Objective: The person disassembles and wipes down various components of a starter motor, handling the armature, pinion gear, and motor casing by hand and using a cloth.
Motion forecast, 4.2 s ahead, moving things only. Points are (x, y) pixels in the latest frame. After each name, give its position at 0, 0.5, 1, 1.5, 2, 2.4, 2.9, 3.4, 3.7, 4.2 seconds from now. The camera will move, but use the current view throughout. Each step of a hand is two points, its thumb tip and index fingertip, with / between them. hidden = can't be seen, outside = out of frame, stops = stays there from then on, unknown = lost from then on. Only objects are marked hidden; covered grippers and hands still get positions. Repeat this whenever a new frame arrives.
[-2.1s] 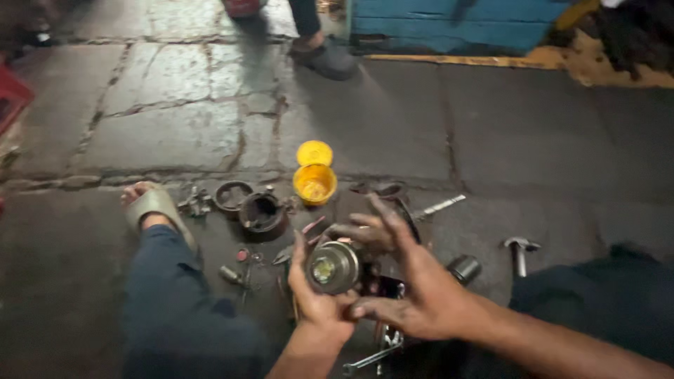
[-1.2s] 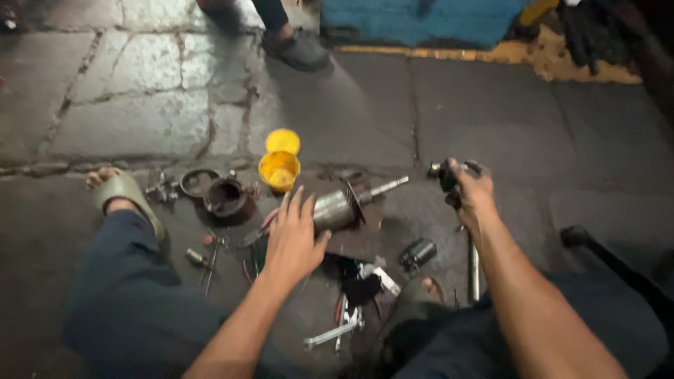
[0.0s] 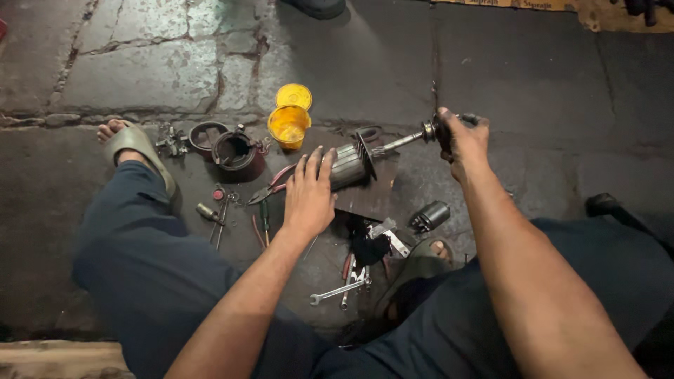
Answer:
starter drive pinion gear: (441, 128) (427, 133) (401, 140) (401, 141) (380, 144) (383, 144) (397, 134) (384, 140) stops
right hand: (443, 112)/(465, 114) (427, 115)/(451, 116) (401, 126)/(423, 127) (410, 140)/(418, 143) (383, 127)/(384, 141) (383, 127)/(406, 137) (409, 147)/(416, 128) (384, 130)/(404, 137) (397, 137)/(422, 125) (392, 143)/(416, 119)

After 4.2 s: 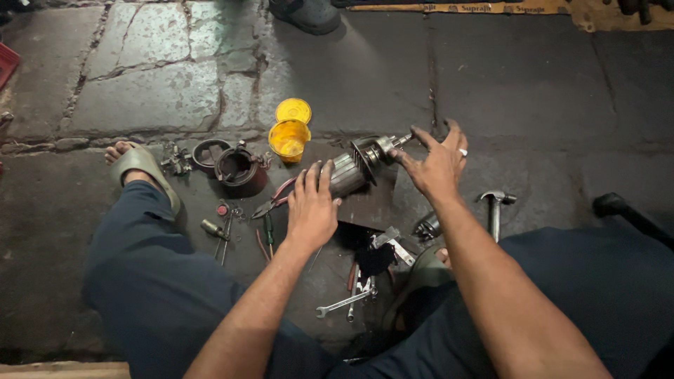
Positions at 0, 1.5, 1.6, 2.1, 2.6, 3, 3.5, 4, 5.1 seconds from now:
starter drive pinion gear: (384, 148) (389, 147) (389, 149) (393, 144) (395, 136) (394, 137) (395, 138) (399, 154) (399, 154)
right hand: (389, 156)/(414, 131) (458, 93)/(446, 111) (418, 110)/(427, 105) (389, 156)/(431, 97) (406, 156)/(429, 103) (402, 165)/(377, 137) (394, 180)/(383, 142) (392, 180)/(375, 144) (393, 196)/(390, 147)

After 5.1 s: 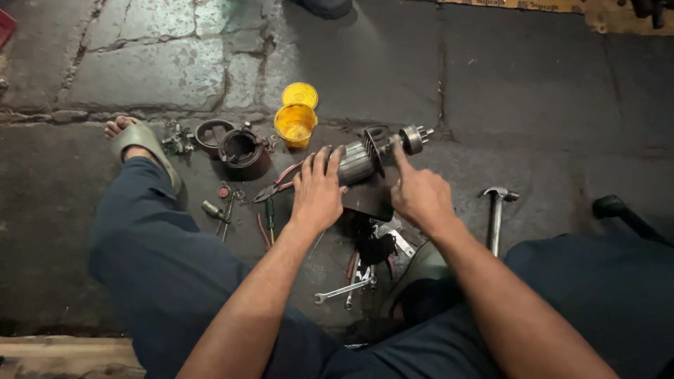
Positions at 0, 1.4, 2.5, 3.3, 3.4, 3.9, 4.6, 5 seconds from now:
starter motor armature with shaft and plate: (354, 163) (351, 160) (355, 151) (359, 149) (359, 155) (360, 152) (358, 161) (359, 161)
left hand: (343, 191)/(338, 148) (341, 186)/(333, 142) (351, 183)/(344, 129) (350, 181)/(349, 120) (351, 178)/(348, 127) (352, 181)/(353, 132) (348, 182)/(349, 127) (346, 183)/(353, 140)
right hand: (399, 187)/(398, 138) (392, 188)/(391, 141) (399, 189)/(389, 142) (401, 186)/(390, 144) (398, 189)/(388, 144) (402, 190)/(392, 146) (400, 195)/(387, 150) (399, 197)/(386, 152)

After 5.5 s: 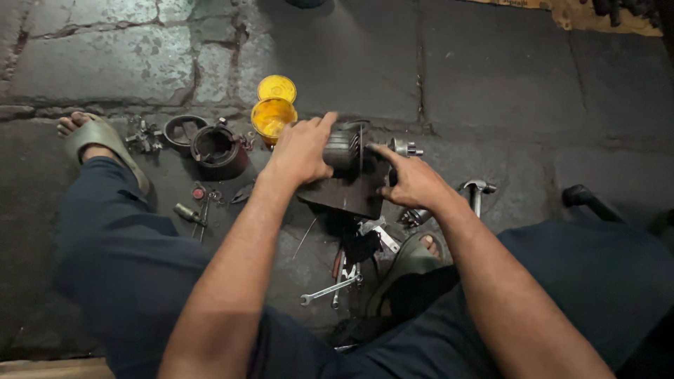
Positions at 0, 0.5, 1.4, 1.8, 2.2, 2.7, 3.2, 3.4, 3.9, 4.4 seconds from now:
left hand: (329, 171)/(332, 120) (337, 182)/(331, 135) (339, 190)/(332, 137) (338, 189)/(329, 134) (339, 190)/(330, 135) (338, 190)/(330, 136) (339, 184)/(321, 130) (339, 184)/(324, 138) (341, 186)/(320, 130) (342, 188)/(319, 132)
right hand: (382, 193)/(370, 142) (388, 191)/(371, 143) (382, 186)/(380, 140) (391, 199)/(376, 153) (381, 192)/(372, 139) (382, 177)/(374, 134) (379, 179)/(371, 136) (396, 198)/(378, 147) (396, 191)/(381, 143) (406, 211)/(378, 160)

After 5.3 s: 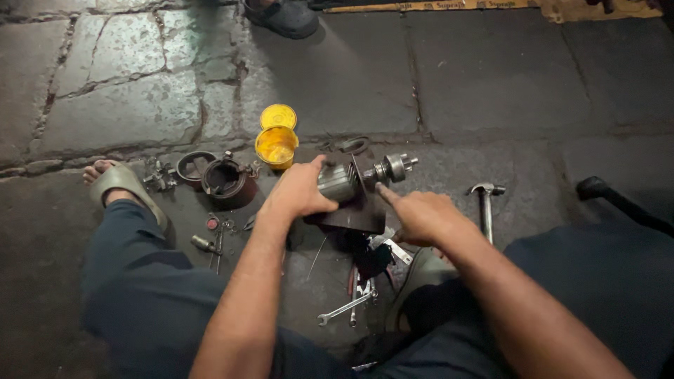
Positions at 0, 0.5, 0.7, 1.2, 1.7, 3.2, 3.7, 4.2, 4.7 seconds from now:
left hand: (332, 206)/(321, 159) (336, 203)/(321, 164) (338, 201)/(318, 164) (341, 200)/(319, 158) (338, 206)/(312, 158) (345, 200)/(314, 158) (329, 205)/(311, 152) stops
right hand: (396, 243)/(382, 183) (396, 226)/(383, 156) (395, 209)/(369, 150) (405, 229)/(380, 185) (393, 207)/(365, 159) (389, 210)/(364, 156) (371, 199)/(371, 169) (375, 194)/(372, 152) (372, 208)/(369, 161)

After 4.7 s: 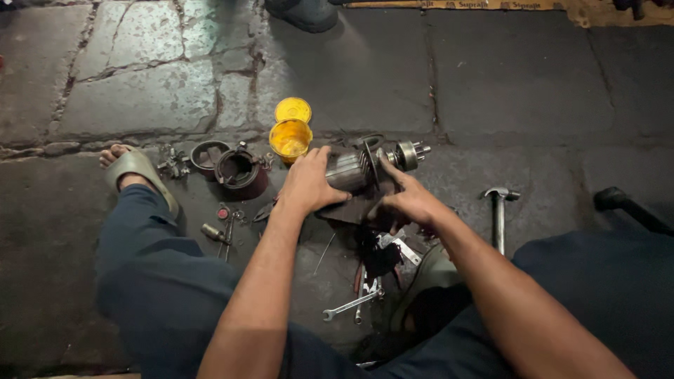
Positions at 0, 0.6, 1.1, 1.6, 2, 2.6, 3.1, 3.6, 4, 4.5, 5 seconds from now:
right hand: (387, 205)/(386, 157) (413, 205)/(392, 164) (401, 188)/(390, 139) (401, 198)/(387, 170) (388, 195)/(384, 146) (406, 202)/(383, 151) (404, 209)/(394, 171) (387, 205)/(379, 155) (406, 210)/(383, 155) (395, 194)/(394, 169) (396, 198)/(383, 146)

